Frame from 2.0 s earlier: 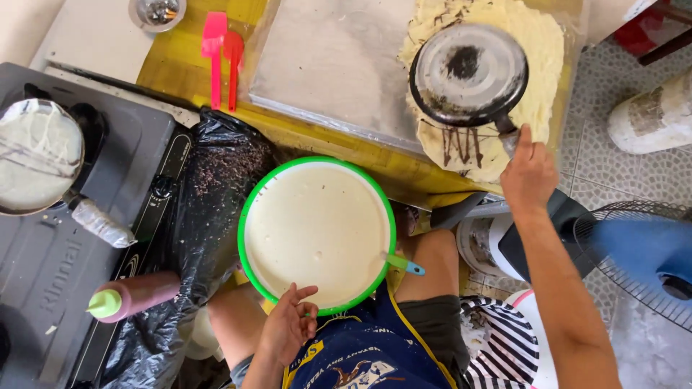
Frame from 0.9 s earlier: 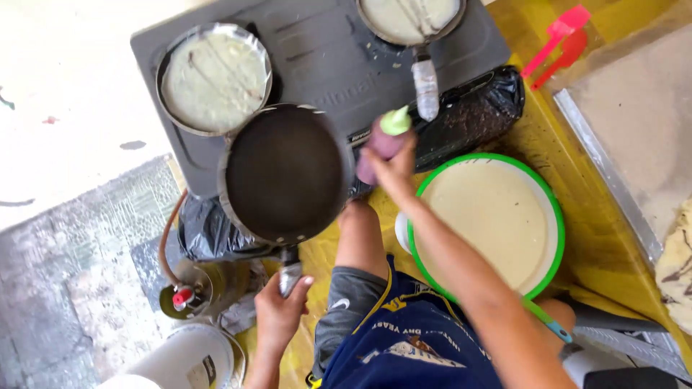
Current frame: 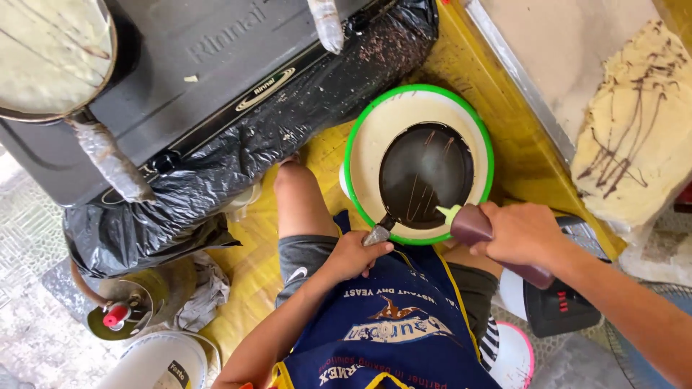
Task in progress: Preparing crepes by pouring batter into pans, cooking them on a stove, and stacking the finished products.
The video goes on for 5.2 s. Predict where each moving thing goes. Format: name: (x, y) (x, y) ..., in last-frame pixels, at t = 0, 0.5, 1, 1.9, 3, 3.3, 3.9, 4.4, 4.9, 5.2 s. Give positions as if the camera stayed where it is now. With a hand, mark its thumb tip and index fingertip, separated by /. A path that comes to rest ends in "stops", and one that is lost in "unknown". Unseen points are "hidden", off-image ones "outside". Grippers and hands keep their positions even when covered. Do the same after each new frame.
small black frying pan with wrapped handle: (426, 177) (108, 130) (369, 157) (401, 138) (414, 106) (443, 153) (449, 170) (467, 177) (401, 146) (401, 136)
chocolate squeeze bottle with green cap: (492, 240) (309, 108) (297, 111) stops
ladle with green and blue handle: (477, 233) (477, 233) (466, 226) (510, 207) (528, 178) (514, 179) (542, 188) (526, 188) (502, 204) (480, 222)
left hand: (392, 245)/(376, 255) (231, 254)/(228, 261) (346, 249)/(332, 251) (367, 195)/(338, 193) (403, 207)/(397, 215) (418, 193)/(406, 213) (412, 233)/(398, 237) (423, 255)/(412, 256) (362, 208)/(340, 201) (361, 196)/(346, 191)
right hand: (470, 243)/(489, 208) (291, 135)/(310, 96) (464, 232)/(462, 227) (552, 243)/(545, 227) (582, 244)/(566, 221) (546, 237)/(548, 214) (551, 246)/(561, 225) (557, 246)/(558, 221) (519, 244)/(518, 223) (492, 249)/(485, 233)

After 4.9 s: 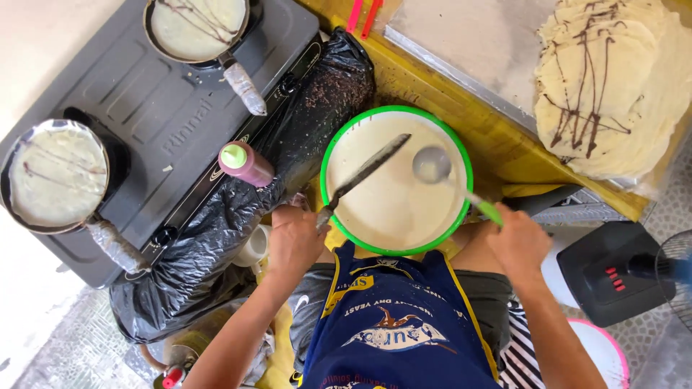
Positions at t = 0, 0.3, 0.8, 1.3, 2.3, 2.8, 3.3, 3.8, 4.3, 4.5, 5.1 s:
small black frying pan with wrapped handle: (370, 165) (368, 157) (365, 152) (427, 183) (79, 170) (77, 179) stops
small black frying pan with wrapped handle: (56, 176) (56, 176) (56, 176) (56, 176) (373, 118) (622, 73) (604, 33) (154, 207) (252, 211) (355, 201) (374, 193)
chocolate squeeze bottle with green cap: (247, 164) (247, 164) (247, 164) (247, 164) (247, 164) (247, 164) (247, 164) (247, 164) (324, 189) (392, 214) (445, 200)
ladle with green and blue handle: (465, 192) (454, 215) (449, 230) (463, 239) stops
left hand: (331, 230)/(307, 229) (326, 220)/(307, 219) (330, 217)/(310, 220) (359, 251)/(351, 242) (104, 226)/(126, 222) (216, 264)/(255, 270) (308, 249)/(315, 253) (277, 275)/(276, 280) (287, 299)/(282, 318) (346, 278)/(339, 292) (361, 270)/(355, 284)
right hand: (500, 227)/(496, 207) (480, 239)/(470, 225) (459, 250)/(455, 230) (200, 246)/(206, 242) (437, 208)/(410, 192) (609, 182)/(650, 147) (597, 152)/(628, 120) (291, 243)/(296, 200) (304, 210)/(316, 161) (387, 233)/(387, 191) (415, 218)/(437, 182)

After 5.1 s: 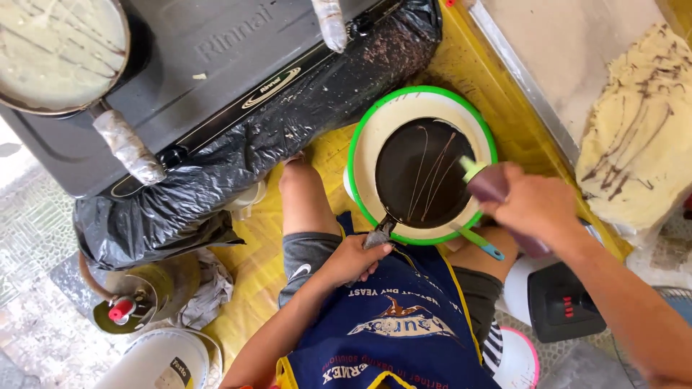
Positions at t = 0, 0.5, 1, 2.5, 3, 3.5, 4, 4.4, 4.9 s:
small black frying pan with wrapped handle: (425, 173) (80, 164) (394, 164) (410, 135) (462, 159) (475, 173) (432, 140) (455, 154) (441, 156)
chocolate squeeze bottle with green cap: (506, 203) (290, 98) stops
ladle with green and blue handle: (476, 239) (476, 239) (466, 232) (499, 158) (502, 182) (533, 192) (508, 205) (484, 221) (462, 229)
left hand: (389, 246)/(376, 258) (212, 266)/(223, 286) (355, 240)/(334, 254) (377, 201)/(378, 222) (423, 197)/(413, 219) (424, 229)/(405, 238) (385, 205)/(359, 203) (384, 190)/(366, 195) (382, 194)/(361, 201)
right hand: (472, 212)/(498, 183) (277, 127)/(304, 79) (480, 235)/(486, 249) (545, 217)/(544, 192) (536, 242)/(541, 217) (548, 245)/(563, 228) (526, 249)/(535, 234) (507, 248)/(502, 247) (475, 247)/(469, 234)

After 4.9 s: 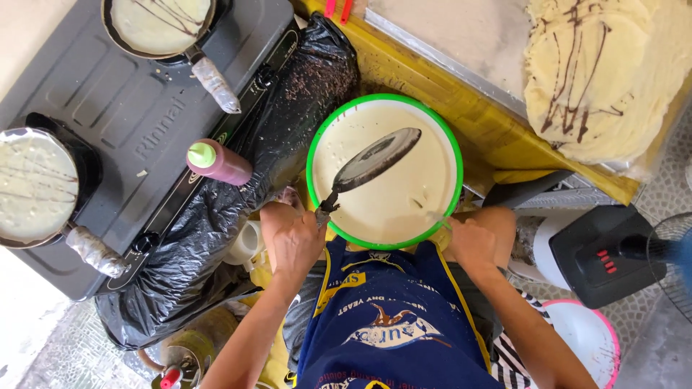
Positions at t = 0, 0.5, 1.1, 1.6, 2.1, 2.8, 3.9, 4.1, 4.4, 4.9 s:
small black frying pan with wrapped handle: (376, 160) (339, 160) (186, 7) (160, 53) stops
small black frying pan with wrapped handle: (159, 17) (159, 17) outside (469, 84) (606, 64) (259, 72) (367, 198) (383, 192) (372, 190) (120, 224)
chocolate squeeze bottle with green cap: (220, 163) (220, 163) (220, 163) (220, 163) (220, 163) (220, 163) (394, 187) (423, 240) (433, 229) (229, 160)
ladle with green and blue handle: (437, 217) (451, 228) (451, 228) (451, 228) (451, 228) (451, 228) (451, 228) (451, 228) (451, 228) (453, 211)
left hand: (325, 216)/(309, 229) (334, 232)/(335, 254) (254, 95)/(267, 117) (179, 72)/(229, 75) (333, 195)/(362, 212) (356, 222)/(337, 192) (350, 269)/(346, 274) (363, 261)/(359, 267) (352, 264)/(350, 267) (216, 308)/(218, 316)
right hand: (454, 231)/(446, 219) (375, 143)/(366, 131) (238, 7)/(220, 9) (506, 182)/(494, 187) (616, 170)/(641, 135) (355, 192)/(327, 208) (400, 217)/(401, 174) (411, 247)/(418, 202) (415, 236)/(430, 190) (233, 182)/(242, 137)

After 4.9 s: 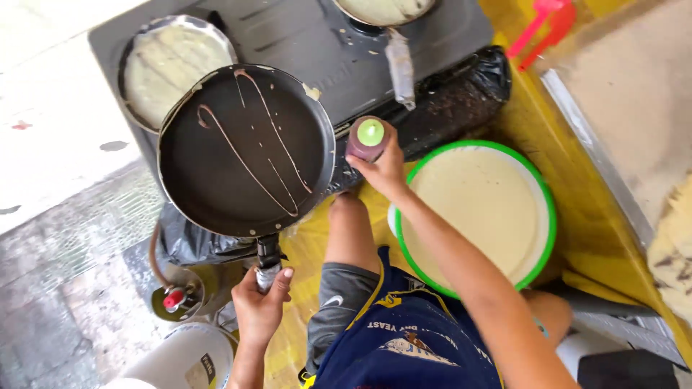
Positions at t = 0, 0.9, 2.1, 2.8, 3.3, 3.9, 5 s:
small black frying pan with wrapped handle: (247, 150) (487, 220) (492, 200) (534, 245) (561, 248) (517, 211) (560, 242)
ladle with green and blue handle: (530, 289) (548, 261) (561, 220) (562, 252) (576, 262) (558, 269) (593, 234)
left hand: (292, 271)/(285, 278) (406, 252)/(380, 252) (415, 235)/(411, 255) (464, 254)/(444, 263) (455, 277)/(436, 280) (428, 249)/(402, 237) (449, 264)/(437, 271)
right hand: (352, 160)/(383, 124) (576, 295)/(576, 295) (607, 293)/(609, 268) (588, 324)/(602, 303) (603, 337)/(617, 321) (577, 328)/(590, 313) (610, 312)/(626, 295)

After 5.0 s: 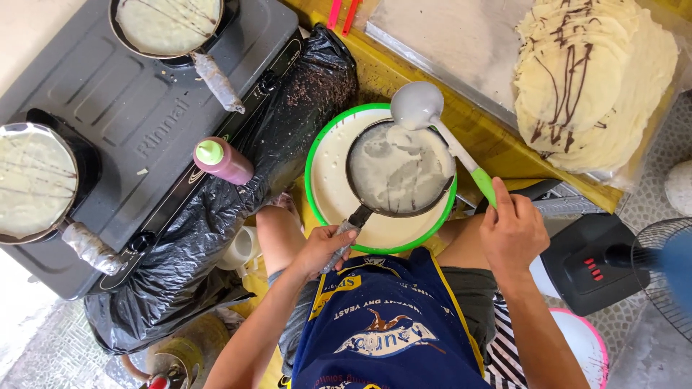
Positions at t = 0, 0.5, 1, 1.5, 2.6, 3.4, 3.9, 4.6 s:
small black frying pan with wrapped handle: (28, 184) (28, 184) (28, 184) (28, 184) (405, 141) (604, 76) (231, 128) (256, 208)
small black frying pan with wrapped handle: (401, 169) (376, 169) (376, 163) (388, 182) (34, 178) (38, 185) stops
chocolate squeeze bottle with green cap: (224, 161) (224, 161) (224, 161) (224, 161) (224, 161) (224, 161) (263, 169) (326, 183)
ladle with green and blue handle: (454, 146) (446, 207) (436, 233) (447, 239) stops
left hand: (355, 231)/(352, 242) (319, 235)/(296, 242) (310, 225)/(311, 239) (355, 257)/(356, 267) (46, 270)/(98, 247) (297, 253)/(310, 266) (344, 248)/(330, 227) (286, 298)/(283, 306)
right hand: (498, 204)/(497, 183) (479, 241)/(470, 222) (450, 257)/(439, 232) (257, 253)/(254, 243) (456, 241)/(425, 222) (592, 179)/(629, 152) (337, 220)/(325, 238) (306, 197)/(321, 152)

